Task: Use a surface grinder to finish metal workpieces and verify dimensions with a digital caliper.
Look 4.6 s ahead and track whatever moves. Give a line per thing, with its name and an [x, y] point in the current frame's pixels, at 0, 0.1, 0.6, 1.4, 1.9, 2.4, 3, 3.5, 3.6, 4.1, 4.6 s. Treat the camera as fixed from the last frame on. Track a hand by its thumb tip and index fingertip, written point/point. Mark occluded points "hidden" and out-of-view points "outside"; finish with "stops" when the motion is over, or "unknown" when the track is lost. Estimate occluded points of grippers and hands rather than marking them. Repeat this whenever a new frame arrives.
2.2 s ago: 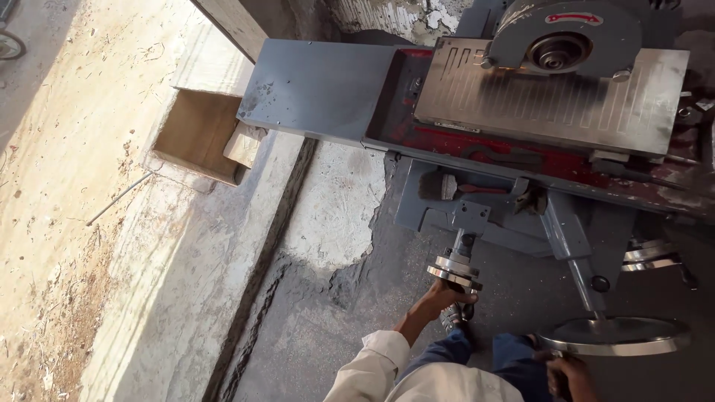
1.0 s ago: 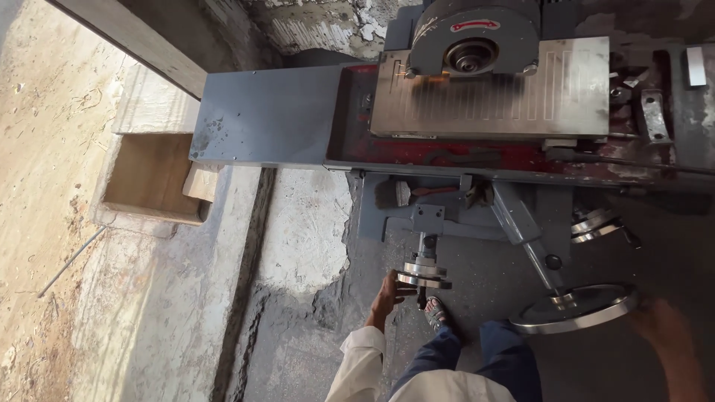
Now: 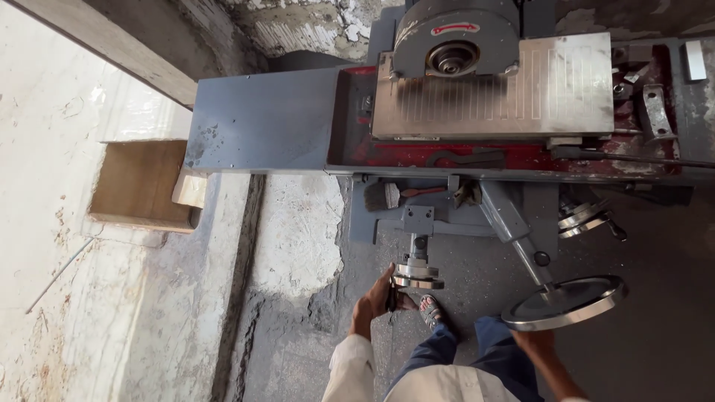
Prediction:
small chrome handwheel: [417, 281] [417, 280] [415, 284] [399, 275] [414, 278] [415, 276] [414, 281] [417, 279] [417, 276] [416, 272] [408, 275]
large chrome-rimmed handwheel: [563, 303] [561, 302] [559, 301] [539, 288] [561, 300] [565, 294] [563, 299] [565, 296] [565, 293] [562, 289] [551, 294]
left hand: [391, 263]/[415, 291] [392, 268]/[416, 292] [394, 277]/[427, 280] [421, 274]/[416, 270] [435, 291]/[429, 282] [441, 288]/[419, 275] [420, 286]/[400, 281] [398, 262]/[416, 270] [399, 261]/[416, 272] [387, 255]/[416, 276] [411, 281]/[419, 280]
right hand: [518, 320]/[525, 319] [504, 330]/[515, 335] [541, 337]/[542, 338] [510, 303]/[519, 298] [599, 303]/[603, 302] [508, 322]/[514, 330] [511, 328]/[520, 335] [536, 323]/[548, 342] [504, 322]/[517, 341] [594, 284]/[606, 281] [532, 296]/[542, 291]

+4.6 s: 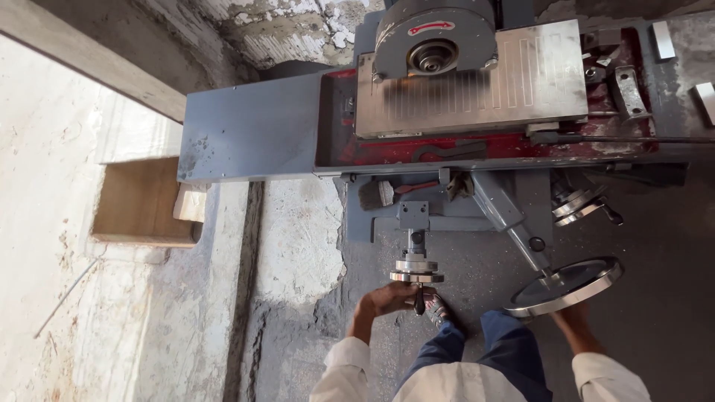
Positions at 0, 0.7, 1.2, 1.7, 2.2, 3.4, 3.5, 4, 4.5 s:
left hand: [419, 283]/[428, 281] [442, 290]/[435, 287] [423, 284]/[412, 280] [420, 281]/[423, 291] [431, 281]/[447, 293] [411, 284]/[409, 293] [407, 283]/[405, 292] [419, 288]/[423, 299] [440, 299]/[439, 302]
right hand: [544, 290]/[554, 284] [515, 327]/[524, 337] [518, 322]/[527, 318] [594, 315]/[595, 314] [545, 326]/[554, 337] [500, 332]/[512, 345] [507, 332]/[518, 341] [511, 315]/[517, 309] [593, 303]/[599, 308]

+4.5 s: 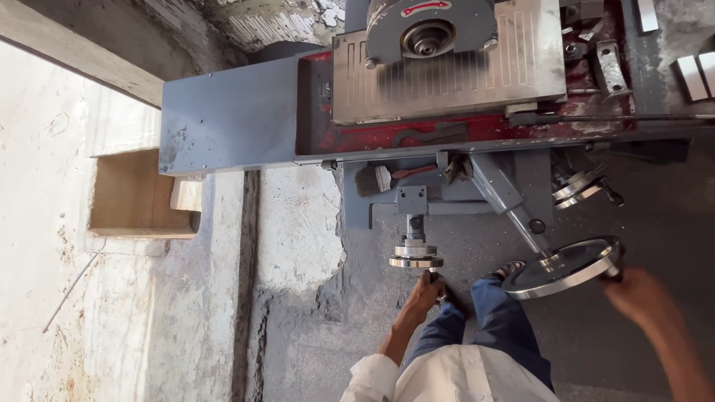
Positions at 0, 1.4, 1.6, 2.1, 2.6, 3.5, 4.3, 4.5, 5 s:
small chrome handwheel: [416, 261] [412, 263] [414, 265] [402, 267] [406, 266] [399, 268] [405, 267] [406, 269] [399, 267]
large chrome-rimmed handwheel: [561, 267] [556, 268] [559, 270] [542, 274] [549, 276] [541, 277] [547, 273] [548, 276] [539, 276]
left hand: [437, 280]/[437, 282] [423, 269]/[377, 255] [407, 281]/[384, 260] [411, 286]/[372, 268] [440, 280]/[416, 260] [402, 261]/[419, 268] [407, 277]/[372, 262] [400, 287]/[376, 264] [407, 284]/[368, 267]
right hand: [590, 278]/[596, 283] [591, 275]/[598, 278] [505, 307]/[511, 317] [572, 268]/[576, 269] [544, 276]/[549, 273] [575, 266]/[579, 268] [529, 311]/[524, 313] [492, 306]/[496, 314] [522, 281]/[527, 272]

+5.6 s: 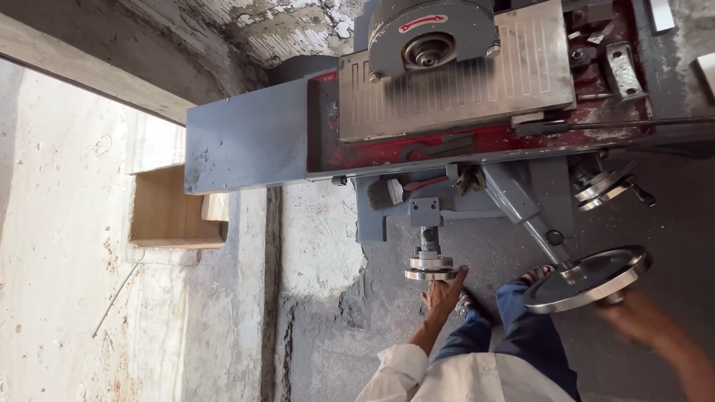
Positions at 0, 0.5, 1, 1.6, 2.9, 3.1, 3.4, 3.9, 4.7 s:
small chrome handwheel: [430, 274] [430, 274] [438, 275] [438, 280] [434, 284] [440, 284] [437, 282] [435, 285] [431, 279]
large chrome-rimmed handwheel: [587, 279] [585, 279] [596, 282] [596, 287] [589, 290] [601, 290] [593, 288] [592, 293] [584, 283]
left hand: [466, 276]/[454, 275] [392, 273]/[427, 278] [428, 292]/[414, 272] [455, 282]/[421, 277] [419, 282]/[453, 293] [407, 277]/[418, 293] [419, 289]/[411, 289] [476, 287]/[459, 283] [398, 283]/[409, 284]
right hand: [593, 304]/[598, 309] [574, 312]/[578, 314] [538, 310]/[544, 299] [529, 325]/[540, 339] [565, 325]/[571, 327] [538, 326]/[539, 322] [625, 295]/[637, 305] [551, 308]/[557, 306] [552, 325]/[556, 331]

